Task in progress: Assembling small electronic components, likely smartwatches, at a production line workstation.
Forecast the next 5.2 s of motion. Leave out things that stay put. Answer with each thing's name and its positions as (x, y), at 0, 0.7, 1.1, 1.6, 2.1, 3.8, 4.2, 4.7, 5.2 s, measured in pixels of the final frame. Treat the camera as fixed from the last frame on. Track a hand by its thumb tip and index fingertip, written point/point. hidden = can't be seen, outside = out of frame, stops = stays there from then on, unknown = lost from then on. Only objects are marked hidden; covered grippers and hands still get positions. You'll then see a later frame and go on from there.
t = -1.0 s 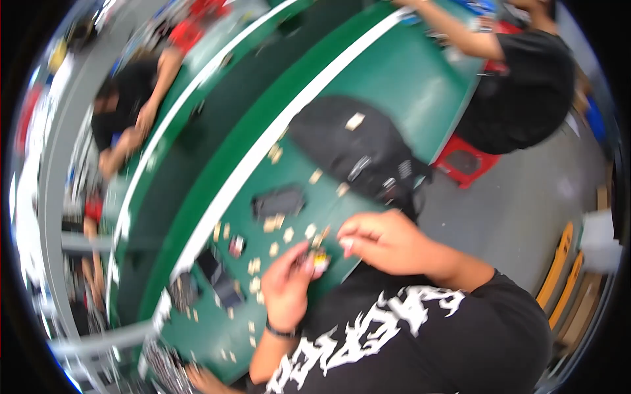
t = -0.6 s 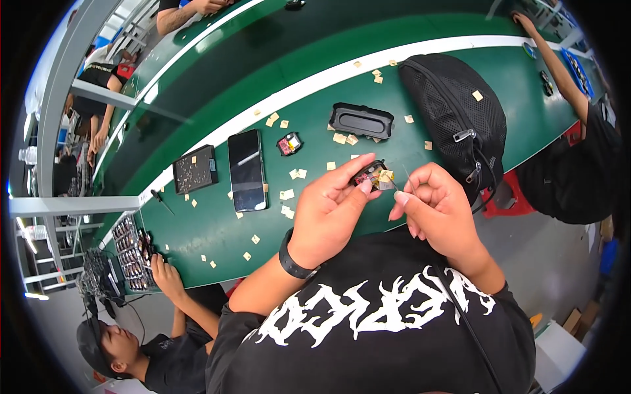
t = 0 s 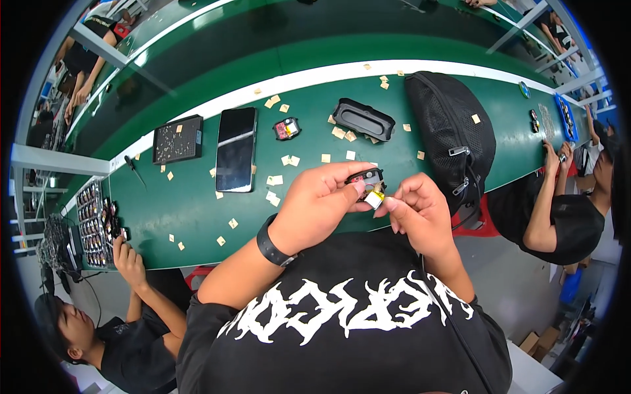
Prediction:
open black smartwatch case with battery: (367, 186) (340, 176) (332, 175) (337, 187) (347, 205) hidden hidden hidden hidden
small square adhesive pad: hidden hidden hidden hidden (371, 237) (360, 163) (506, 158) (510, 141) (510, 140)
left hand: (363, 183)/(375, 167) (338, 177)/(345, 165) (332, 183)/(339, 164) (334, 195)/(343, 173) (339, 216)/(353, 181) (172, 207)/(169, 196) (153, 199)/(150, 201) (138, 212)/(139, 208) (185, 229)/(181, 226)
right hand: (389, 201)/(398, 196) (360, 187)/(361, 179) (346, 180)/(345, 175) (344, 192)/(355, 176) (356, 231)/(347, 197) (370, 174)/(368, 166) (506, 157)/(499, 176) (512, 141)/(508, 160) (509, 142)/(510, 151)

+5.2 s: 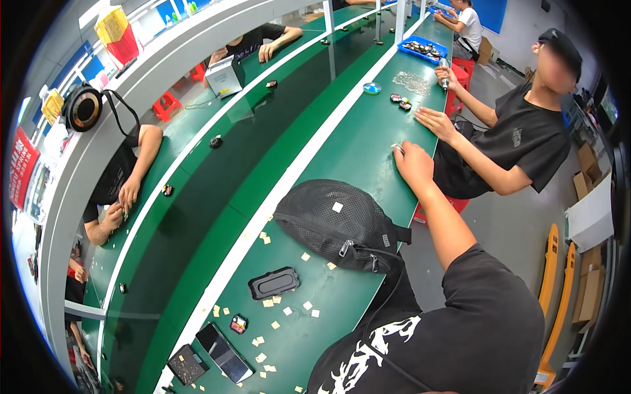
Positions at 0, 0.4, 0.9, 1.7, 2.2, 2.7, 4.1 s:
left hand: outside outside outside outside (247, 391)/(243, 390) (254, 383)/(245, 382) (221, 350)/(221, 348)
right hand: (397, 150)/(405, 153) (391, 152)/(396, 153) (376, 163)/(392, 168) (380, 139)/(392, 142) unknown

